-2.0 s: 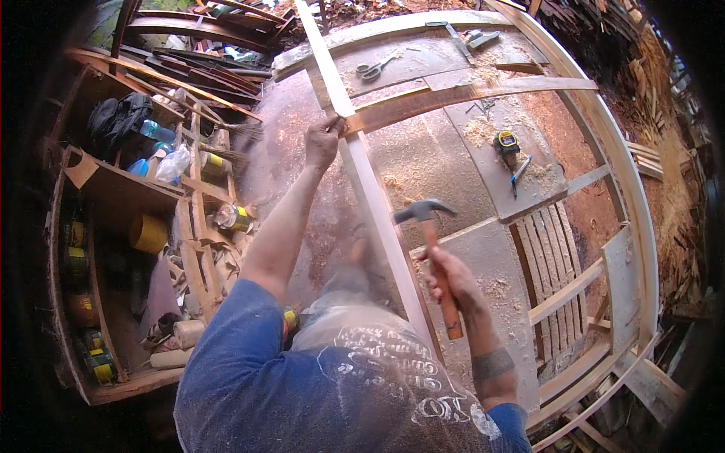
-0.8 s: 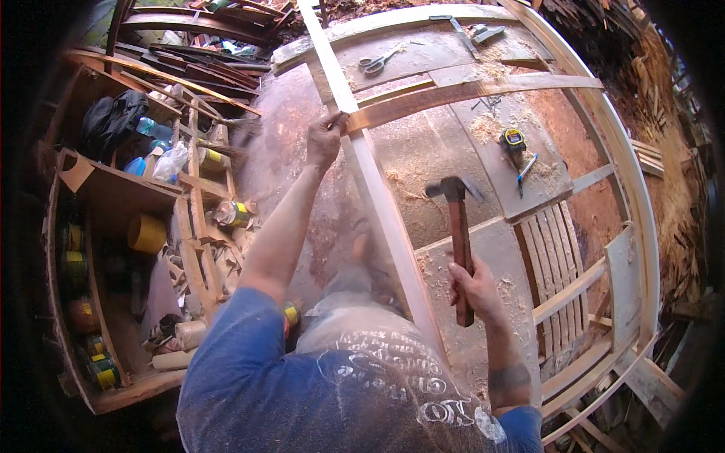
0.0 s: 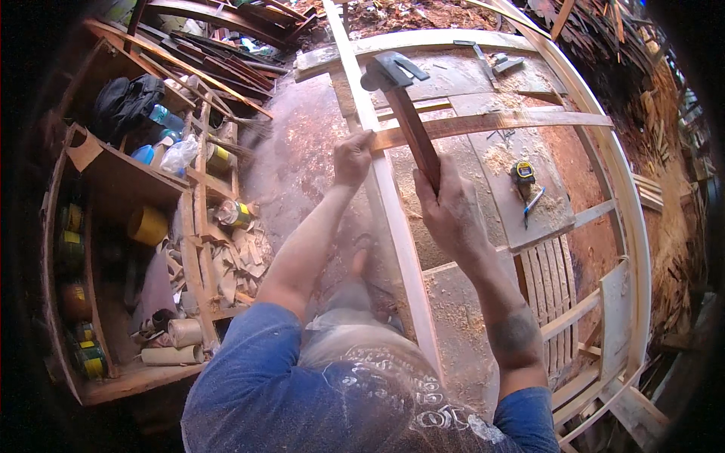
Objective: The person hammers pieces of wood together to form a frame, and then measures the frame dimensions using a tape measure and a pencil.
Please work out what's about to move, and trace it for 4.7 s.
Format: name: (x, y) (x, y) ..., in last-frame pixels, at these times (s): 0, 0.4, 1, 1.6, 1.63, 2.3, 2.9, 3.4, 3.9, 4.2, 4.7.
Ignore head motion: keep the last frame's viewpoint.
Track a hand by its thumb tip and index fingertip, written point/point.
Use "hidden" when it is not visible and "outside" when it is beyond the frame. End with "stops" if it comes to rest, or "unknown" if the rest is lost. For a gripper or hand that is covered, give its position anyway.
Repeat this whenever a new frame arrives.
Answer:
claw hammer with wooden handle: (412, 122) (406, 114) (479, 207) (452, 224) (449, 221) (438, 219) (463, 112) (410, 226) stops
left hand: (374, 136)/(374, 130) (376, 138)/(376, 129) (362, 130)/(367, 131) (353, 118)/(358, 127) stops
right hand: (423, 176)/(433, 173) (418, 163)/(429, 163) (478, 235)/(477, 243) (454, 241)/(444, 251) (450, 240)/(441, 249) (438, 238)/(434, 248) (464, 169)/(472, 161) (430, 260)/(438, 252) (430, 263)/(439, 255) (427, 265)/(434, 255) (430, 267)/(439, 262)

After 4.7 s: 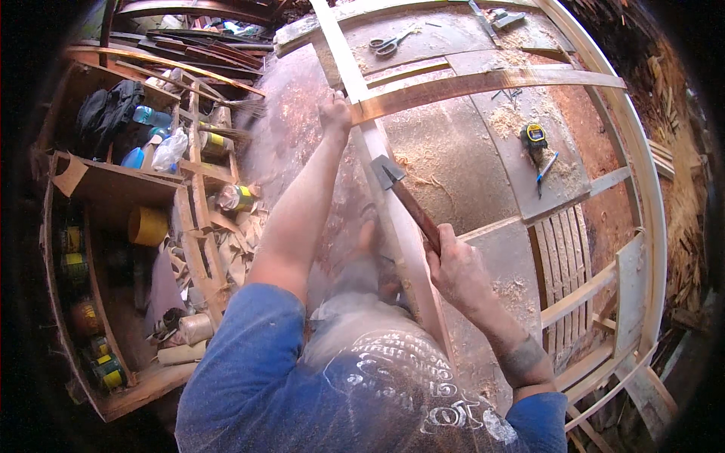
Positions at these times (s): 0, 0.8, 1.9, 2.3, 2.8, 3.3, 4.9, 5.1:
claw hammer with wooden handle: (412, 207) (419, 104) (415, 126) (398, 97) (433, 98) (444, 119) (351, 375) (339, 397)
left hand: (339, 93)/(343, 96) (343, 94)/(351, 100) (346, 91)/(354, 98) (343, 89)/(354, 98) (351, 92)/(362, 101) (309, 232)/(310, 232) (341, 225)/(339, 226) (380, 281)/(377, 277)
right hand: (433, 249)/(443, 243) (443, 167)/(449, 150) (440, 177)/(448, 170) (424, 133)/(435, 126) (452, 141)/(462, 130) (448, 161)/(457, 152) (330, 363)/(322, 364) (325, 385)/(322, 383)

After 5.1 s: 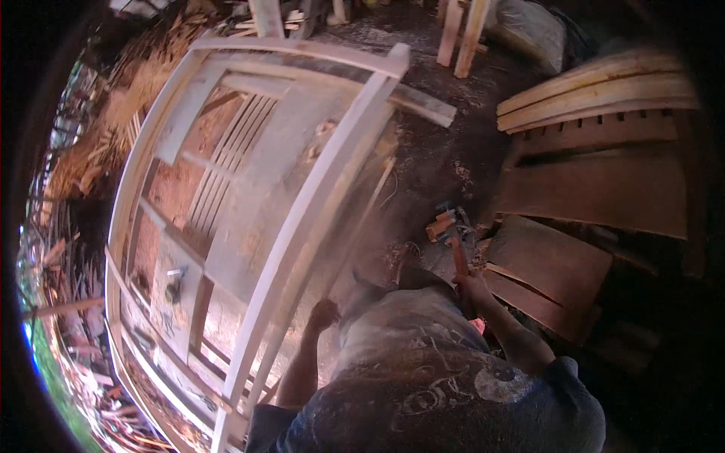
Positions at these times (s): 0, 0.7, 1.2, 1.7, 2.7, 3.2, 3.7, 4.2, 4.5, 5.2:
claw hammer with wooden handle: (458, 251) (536, 131) (486, 45) (390, 24) (370, 15) (370, 9) (377, 27) (364, 29) (381, 36) (375, 32)
left hand: (337, 307)/(337, 312) (496, 149)/(496, 148) (487, 65)/(484, 66) (421, 31)/(414, 31) (387, 83)/(377, 82) (388, 75)/(378, 75) (385, 72)/(377, 76) (367, 147)/(360, 159) (363, 129)/(361, 145) (368, 127)/(365, 137)
right hand: (455, 277)/(457, 279) (536, 150)/(538, 153) (497, 58)/(499, 59) (410, 26)/(411, 26) (390, 6)/(383, 12) (386, 2)/(374, 6) (386, 14)/(373, 18) (375, 24)/(381, 28) (389, 31)/(394, 32) (385, 28)/(391, 30)

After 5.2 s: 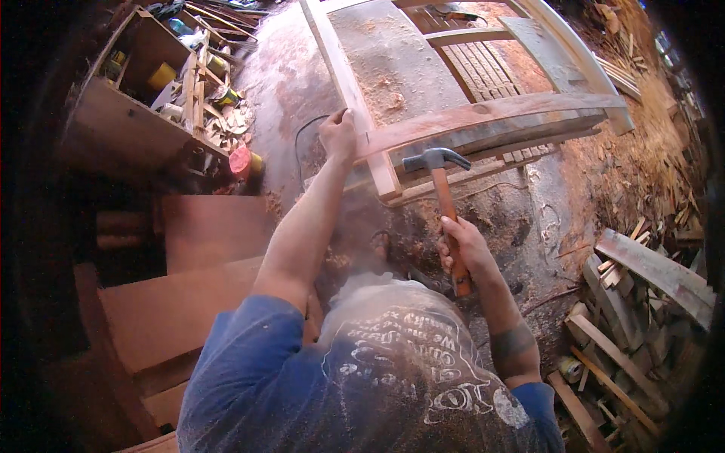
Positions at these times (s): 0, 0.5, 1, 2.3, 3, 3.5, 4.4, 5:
claw hammer with wooden handle: (446, 202) (438, 201) (434, 203) (441, 123) (687, 129) (708, 199) (371, 93) (385, 30)
left hand: (347, 112)/(346, 111) (346, 113)/(348, 111) (345, 111)/(346, 110) (355, 115)/(355, 113) (359, 116)/(360, 114) (304, 224)/(302, 227) (263, 229)/(265, 232) (246, 221)/(246, 225)
right hand: (442, 218)/(440, 230) (438, 222)/(440, 231) (434, 222)/(434, 231) (470, 164)/(479, 154) (463, 159)/(472, 140) (526, 174)/(523, 138) (389, 131)/(395, 134) (398, 49)/(410, 45)

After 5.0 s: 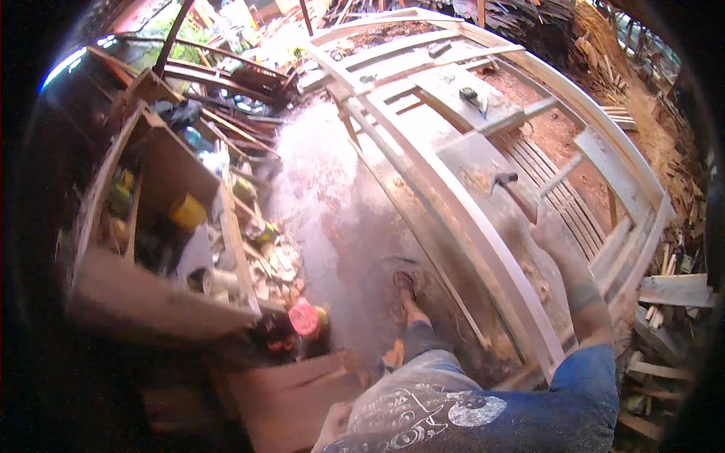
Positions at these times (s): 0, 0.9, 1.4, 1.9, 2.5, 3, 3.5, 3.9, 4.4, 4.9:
claw hammer with wooden handle: (520, 200) (454, 145) (454, 145) hidden hidden hidden hidden hidden hidden hidden
large wooden frame with cross braces: (444, 62) (444, 62) (444, 62) (444, 62) (444, 62) (371, 8) (420, 22) outside (442, 12) (471, 16)
left hand: (352, 402)/(350, 405) (294, 270)/(296, 275) (255, 159)/(258, 163) (248, 131)/(249, 136) (261, 102)/(261, 104) (310, 60)/(310, 62) (370, 46)/(371, 48) (420, 17)/(424, 21) (427, 19)/(428, 24) (453, 26)/(457, 32)
right hand: (532, 223)/(539, 215) (363, 102)/(366, 102) (271, 106)/(275, 107) (294, 64)/(293, 64) (308, 60)/(311, 59) (311, 72)/(313, 71) (300, 73)/(304, 76) (318, 61)/(322, 65) (317, 56)/(318, 62) (331, 70)/(328, 76)

